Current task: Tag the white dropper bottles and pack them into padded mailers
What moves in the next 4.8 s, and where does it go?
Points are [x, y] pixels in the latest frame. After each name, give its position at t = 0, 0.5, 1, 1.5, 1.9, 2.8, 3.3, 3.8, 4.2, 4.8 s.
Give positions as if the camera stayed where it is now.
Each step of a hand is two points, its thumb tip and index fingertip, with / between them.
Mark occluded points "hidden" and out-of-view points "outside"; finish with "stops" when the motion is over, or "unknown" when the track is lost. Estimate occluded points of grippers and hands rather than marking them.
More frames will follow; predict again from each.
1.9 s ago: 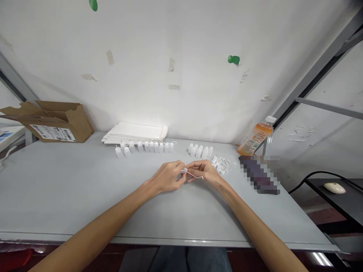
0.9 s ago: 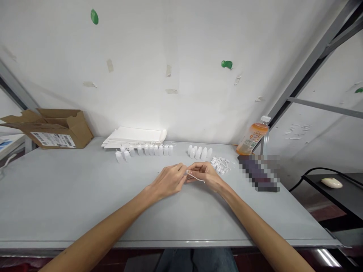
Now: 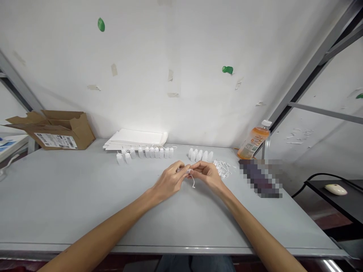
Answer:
small white dropper bottle: [187, 171] [187, 168] [186, 171] [185, 168] [185, 169] [185, 171] [187, 174] [187, 173] [184, 170] [179, 165]
thin white plastic tag tie: [193, 180] [194, 178] [193, 179] [194, 177] [189, 178] [190, 175] [189, 178] [189, 177] [189, 174] [186, 172]
left hand: [185, 173]/[193, 169] [187, 171]/[189, 165] [184, 172]/[190, 169] [186, 171]/[188, 164] [188, 167]/[190, 169] [188, 173]/[190, 169] [187, 175]/[193, 172] [185, 175]/[193, 174] [186, 173]/[188, 167] [183, 166]/[184, 168]
right hand: [190, 172]/[189, 170] [192, 169]/[190, 165] [190, 171]/[188, 170] [190, 169]/[190, 169] [190, 170]/[187, 170] [191, 171]/[190, 170] [191, 173]/[192, 172] [191, 173]/[192, 172] [191, 169]/[189, 168] [226, 159]/[224, 160]

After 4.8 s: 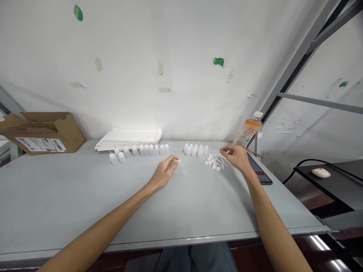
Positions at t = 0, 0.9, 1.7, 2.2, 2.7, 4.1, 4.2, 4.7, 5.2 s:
small white dropper bottle: [175, 161] [177, 169] [178, 169] [178, 170] [178, 170] [180, 172] [179, 172] [178, 170] [175, 165]
small white bottle cap: hidden [191, 160] [183, 168] [183, 168] [182, 169] [183, 171] [183, 171] [181, 170] [179, 163]
left hand: [179, 161]/[179, 163] [184, 171]/[180, 173] [180, 173]/[180, 172] [179, 174]/[177, 173] [179, 173]/[177, 173] [179, 175]/[178, 174] [179, 174]/[178, 174] [178, 173]/[177, 172] [185, 168]/[179, 170]
right hand: [220, 151]/[219, 153] [196, 155]/[195, 158] [184, 169]/[183, 166] [183, 166]/[185, 172] [183, 171]/[182, 168] [183, 168]/[188, 177] [183, 169]/[186, 175] [182, 168]/[187, 176] [192, 158]/[189, 168]

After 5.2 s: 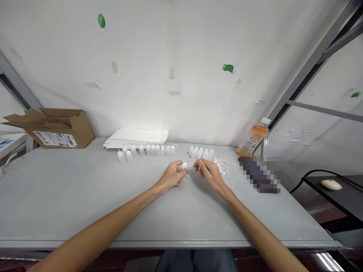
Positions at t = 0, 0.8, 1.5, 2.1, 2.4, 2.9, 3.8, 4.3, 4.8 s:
small white dropper bottle: [181, 167] [181, 167] [182, 169] [183, 171] [184, 173] [185, 177] [184, 172] [187, 170] [140, 165]
small white bottle cap: [185, 165] [186, 164] [187, 168] [187, 170] [187, 172] [188, 177] [189, 172] [191, 170] [140, 160]
left hand: [191, 170]/[184, 171] [189, 163]/[180, 172] [190, 168]/[181, 175] [189, 171]/[182, 176] [188, 174]/[181, 176] [189, 179]/[184, 180] [187, 174]/[186, 176] [188, 173]/[189, 170] [144, 166]/[140, 171]
right hand: [199, 161]/[195, 171] [197, 166]/[197, 165] [196, 166]/[191, 166] [194, 169]/[190, 170] [192, 172]/[190, 174] [192, 177]/[192, 172] [193, 172]/[195, 176] [196, 167]/[197, 172] [195, 168]/[194, 176]

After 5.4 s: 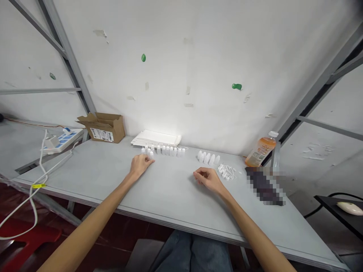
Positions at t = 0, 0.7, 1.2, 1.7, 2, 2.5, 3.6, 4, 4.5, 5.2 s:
small white dropper bottle: [212, 159] [218, 161] [216, 163] [200, 167] [196, 167] [196, 168] [197, 168] stops
thin white plastic tag tie: hidden hidden hidden hidden hidden [235, 169] [225, 158] [207, 164] stops
left hand: [155, 160]/[150, 164] [181, 166]/[173, 171] [192, 165]/[187, 171] [202, 170]/[202, 164] [197, 167]/[199, 165] [197, 168]/[199, 166] [198, 169]/[200, 166] [200, 170]/[202, 165] [201, 168]/[204, 164] [199, 167]/[202, 163]
right hand: [195, 173]/[196, 179] [217, 161]/[214, 157] [215, 161]/[212, 157] [205, 164]/[203, 165] [227, 159]/[226, 159] [236, 168]/[236, 169] [222, 157]/[221, 158] [205, 165]/[202, 165] [206, 165]/[204, 165] [204, 167]/[201, 165]

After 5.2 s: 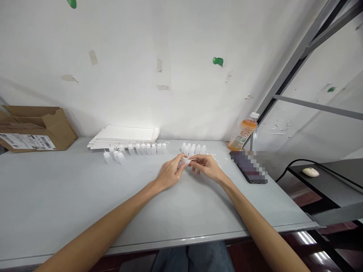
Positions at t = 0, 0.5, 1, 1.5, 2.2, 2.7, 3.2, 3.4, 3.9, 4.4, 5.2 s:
small white dropper bottle: [183, 162] [184, 163] [185, 162] [186, 162] [186, 165] [185, 161] [186, 164] [186, 164] [186, 163] [186, 163] [177, 157]
thin white plastic tag tie: [192, 159] [190, 160] [191, 162] [192, 161] [189, 164] [190, 162] [190, 164] [191, 165] [190, 166] [191, 163] [184, 156]
left hand: [185, 164]/[188, 158] [185, 165]/[190, 159] [184, 166]/[188, 160] [187, 166]/[189, 160] [185, 165]/[190, 163] [186, 163]/[189, 159] [188, 165]/[189, 162] [188, 166]/[191, 164] [186, 165]/[189, 163] [186, 160]/[190, 158] [181, 158]/[180, 156]
right hand: [190, 163]/[186, 161] [193, 160]/[186, 159] [192, 161]/[190, 163] [192, 162]/[190, 161] [190, 165]/[191, 164] [192, 162]/[191, 160] [190, 165]/[188, 164] [191, 165]/[190, 166] [192, 160]/[189, 163] [191, 161]/[189, 165] [214, 155]/[213, 156]

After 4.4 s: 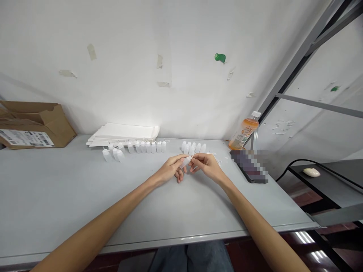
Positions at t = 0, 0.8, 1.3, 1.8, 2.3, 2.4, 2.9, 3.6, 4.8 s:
small white dropper bottle: [186, 161] [177, 155] [176, 156] [177, 161] [182, 164] [182, 164] [182, 165] [184, 166] [184, 170]
thin white plastic tag tie: [191, 161] [184, 154] [185, 156] [180, 170] hidden hidden hidden hidden hidden
small white bottle cap: hidden hidden [206, 156] [189, 159] [185, 162] [185, 162] [185, 164] [186, 165] [187, 170]
left hand: [186, 158]/[190, 157] [181, 156]/[180, 154] [180, 153]/[176, 162] [183, 162]/[177, 165] [183, 166]/[179, 171] [182, 166]/[180, 171] [183, 167]/[182, 171] [183, 169]/[181, 172] [182, 171]/[180, 175]
right hand: [191, 159]/[189, 163] [214, 154]/[213, 155] [207, 154]/[207, 156] [194, 156]/[193, 159] [188, 161]/[187, 161] [187, 163]/[186, 161] [187, 164]/[184, 163] [189, 163]/[187, 165] [186, 164]/[190, 173]

